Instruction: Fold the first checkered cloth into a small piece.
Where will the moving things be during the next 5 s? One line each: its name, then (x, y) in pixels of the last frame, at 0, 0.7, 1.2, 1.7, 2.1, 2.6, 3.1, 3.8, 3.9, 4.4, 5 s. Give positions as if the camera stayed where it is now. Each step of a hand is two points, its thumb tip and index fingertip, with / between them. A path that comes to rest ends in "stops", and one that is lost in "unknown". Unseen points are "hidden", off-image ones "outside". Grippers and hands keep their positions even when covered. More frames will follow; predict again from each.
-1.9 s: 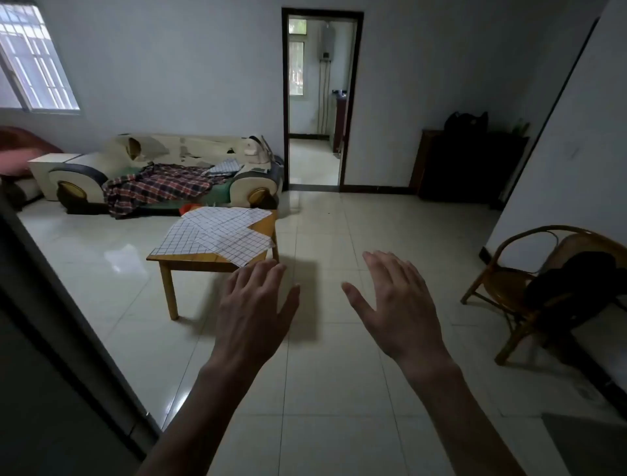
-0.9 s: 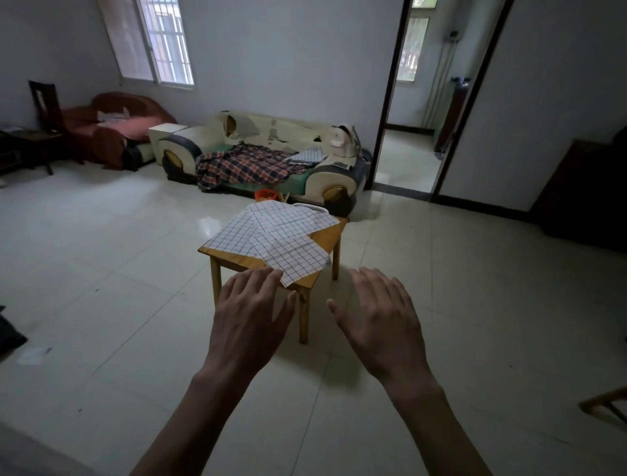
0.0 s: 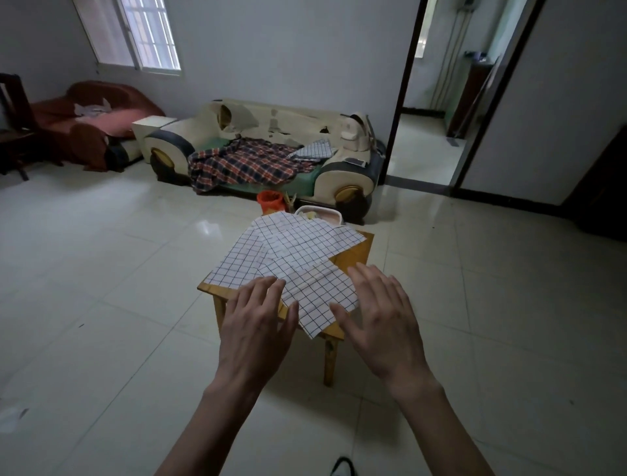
white checkered cloth: (315, 292) (315, 292) (315, 292) (315, 292) (315, 292) (310, 289) (312, 296) (313, 275) (311, 270) (306, 245) (308, 278)
left hand: (294, 304)/(280, 287) (314, 234)/(304, 227) (309, 228)/(302, 224) (299, 242)/(293, 241) (301, 259)/(295, 256) (303, 286)/(297, 281) (301, 297)/(297, 291) (295, 267)/(294, 269) (292, 258)/(291, 260) (285, 246)/(284, 243) (287, 296)/(292, 287)
right hand: (334, 302)/(352, 270) (337, 230)/(346, 215) (330, 227)/(334, 217) (321, 241)/(323, 234) (320, 256)/(319, 250) (321, 276)/(315, 269) (321, 282)/(315, 279) (324, 254)/(325, 262) (325, 250)/(324, 253) (329, 235)/(324, 230) (347, 289)/(330, 277)

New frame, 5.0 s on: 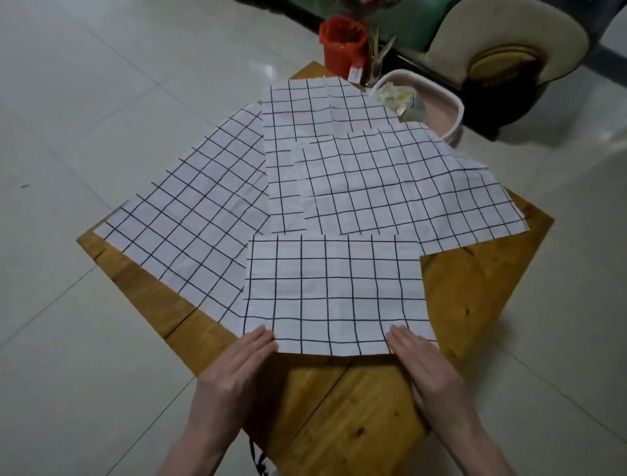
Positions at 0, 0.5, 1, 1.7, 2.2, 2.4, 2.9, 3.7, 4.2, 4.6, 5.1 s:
white checkered cloth: (336, 294) (337, 303) (336, 299) (334, 297) (333, 297) (340, 305) (352, 308) (361, 312) (338, 307) (323, 307) (323, 310)
left hand: (253, 362)/(275, 343) (287, 400)/(287, 359) (322, 409)/(314, 362) (315, 409)/(305, 361) (312, 408)/(306, 360) (318, 415)/(311, 366) (355, 411)/(348, 361) (367, 417)/(359, 371) (330, 400)/(321, 354) (284, 397)/(271, 351) (270, 406)/(270, 362)
right hand: (422, 377)/(391, 334) (375, 390)/(380, 350) (323, 407)/(333, 360) (377, 394)/(387, 351) (411, 384)/(423, 346) (423, 390)/(430, 357) (436, 364)/(461, 357) (462, 365)/(466, 364) (347, 363)/(353, 364) (285, 367)/(289, 365) (319, 353)/(314, 338)

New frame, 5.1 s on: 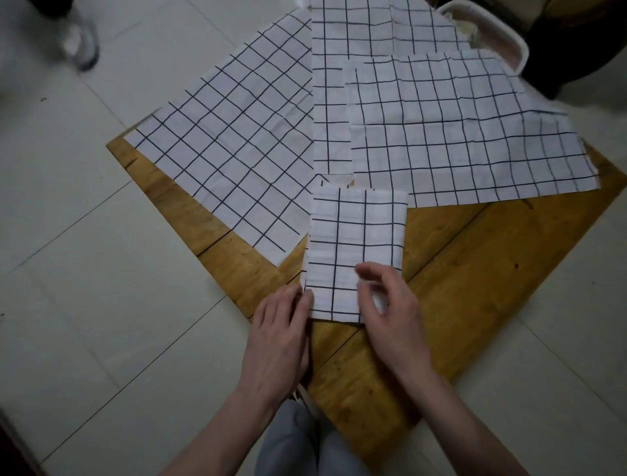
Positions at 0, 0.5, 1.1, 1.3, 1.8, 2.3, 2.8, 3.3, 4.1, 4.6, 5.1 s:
white checkered cloth: (356, 251) (354, 248) (372, 262) (381, 258) (382, 263) (380, 263) (380, 263) (380, 264) (378, 262) (379, 265) (388, 267)
left hand: (300, 333)/(304, 291) (322, 333)/(321, 295) (350, 353)/(351, 313) (337, 335)/(339, 298) (335, 330)/(330, 288) (350, 354)/(348, 310) (346, 353)/(347, 311) (323, 352)/(323, 311) (355, 342)/(346, 304) (375, 350)/(373, 312) (385, 348)/(377, 309)
right hand: (361, 285)/(357, 270) (374, 292)/(375, 259) (388, 308)/(394, 287) (393, 314)/(395, 286) (373, 330)/(385, 294) (354, 352)/(364, 309) (383, 354)/(393, 311) (423, 346)/(438, 311) (425, 307)/(445, 291) (425, 300)/(447, 294) (431, 302)/(446, 288)

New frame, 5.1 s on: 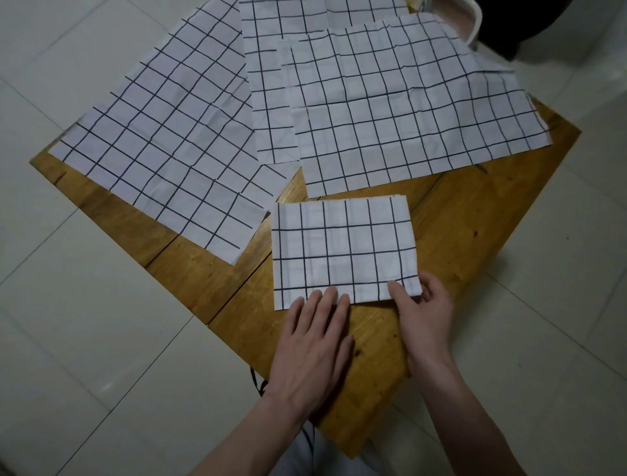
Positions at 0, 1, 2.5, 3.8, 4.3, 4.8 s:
white checkered cloth: (345, 252) (326, 242) (331, 249) (325, 250) (330, 256) (338, 276)
left hand: (349, 335)/(340, 297) (299, 321)/(289, 286) (298, 320)/(290, 280) (305, 333)/(292, 290) (312, 332)/(300, 289) (313, 304)/(297, 267)
right hand: (391, 282)/(406, 266) (329, 277)/(329, 250) (335, 299)/(340, 265) (358, 312)/(372, 270) (364, 267)/(364, 240) (363, 278)/(374, 247)

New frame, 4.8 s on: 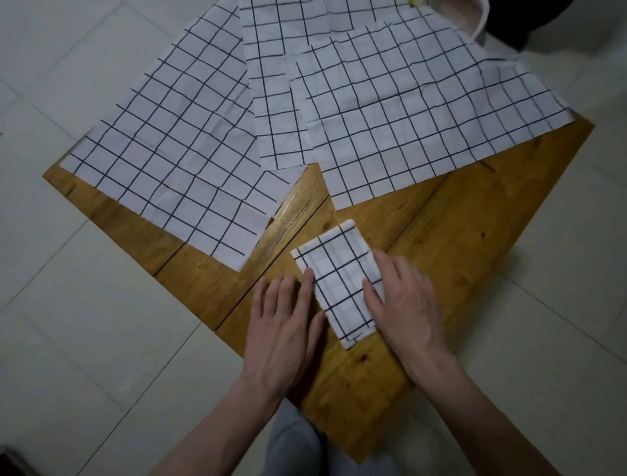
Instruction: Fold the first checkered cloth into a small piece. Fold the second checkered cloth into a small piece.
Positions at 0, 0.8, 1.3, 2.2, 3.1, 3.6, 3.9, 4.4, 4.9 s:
white checkered cloth: (343, 282) (341, 315) (338, 355) (375, 258) stops
white checkered cloth: (419, 106) (419, 106) (419, 106) (419, 106) (419, 106) (419, 106) (419, 106) (396, 104) (372, 119)
left hand: (318, 310)/(302, 273) (317, 324)/(326, 284) (311, 361)/(328, 318) (233, 354)/(251, 275) unknown
right hand: (368, 282)/(379, 251) (347, 320)/(370, 285) (346, 365)/(373, 330) (291, 388)/(353, 319) unknown

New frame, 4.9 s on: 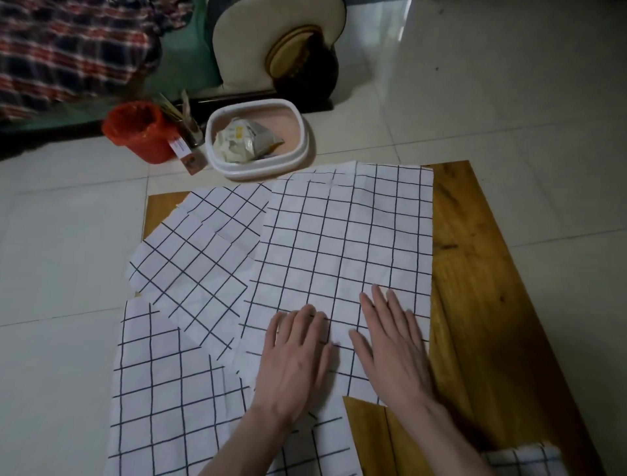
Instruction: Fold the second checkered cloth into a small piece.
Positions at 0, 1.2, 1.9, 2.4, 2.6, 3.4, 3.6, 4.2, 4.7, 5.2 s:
white checkered cloth: (338, 283) (356, 306) (364, 250) (362, 226) (359, 258) (356, 278) stops
left hand: (327, 340)/(318, 317) (312, 299)/(318, 288) (291, 201)/(293, 192) (258, 267)/(296, 244) (264, 328)/(299, 299) (351, 390)/(340, 336) (343, 391)/(335, 341) (307, 383)/(309, 339) (308, 384)/(310, 339) (369, 379)/(366, 339)
right hand: (355, 329)/(366, 296) (389, 298)/(390, 295) (455, 202)/(449, 192) (473, 274)/(465, 261) (451, 317)/(441, 301) (341, 389)/(350, 338) (344, 391)/(354, 340) (410, 371)/(423, 328) (434, 362)/(456, 322) (440, 328)/(452, 314)

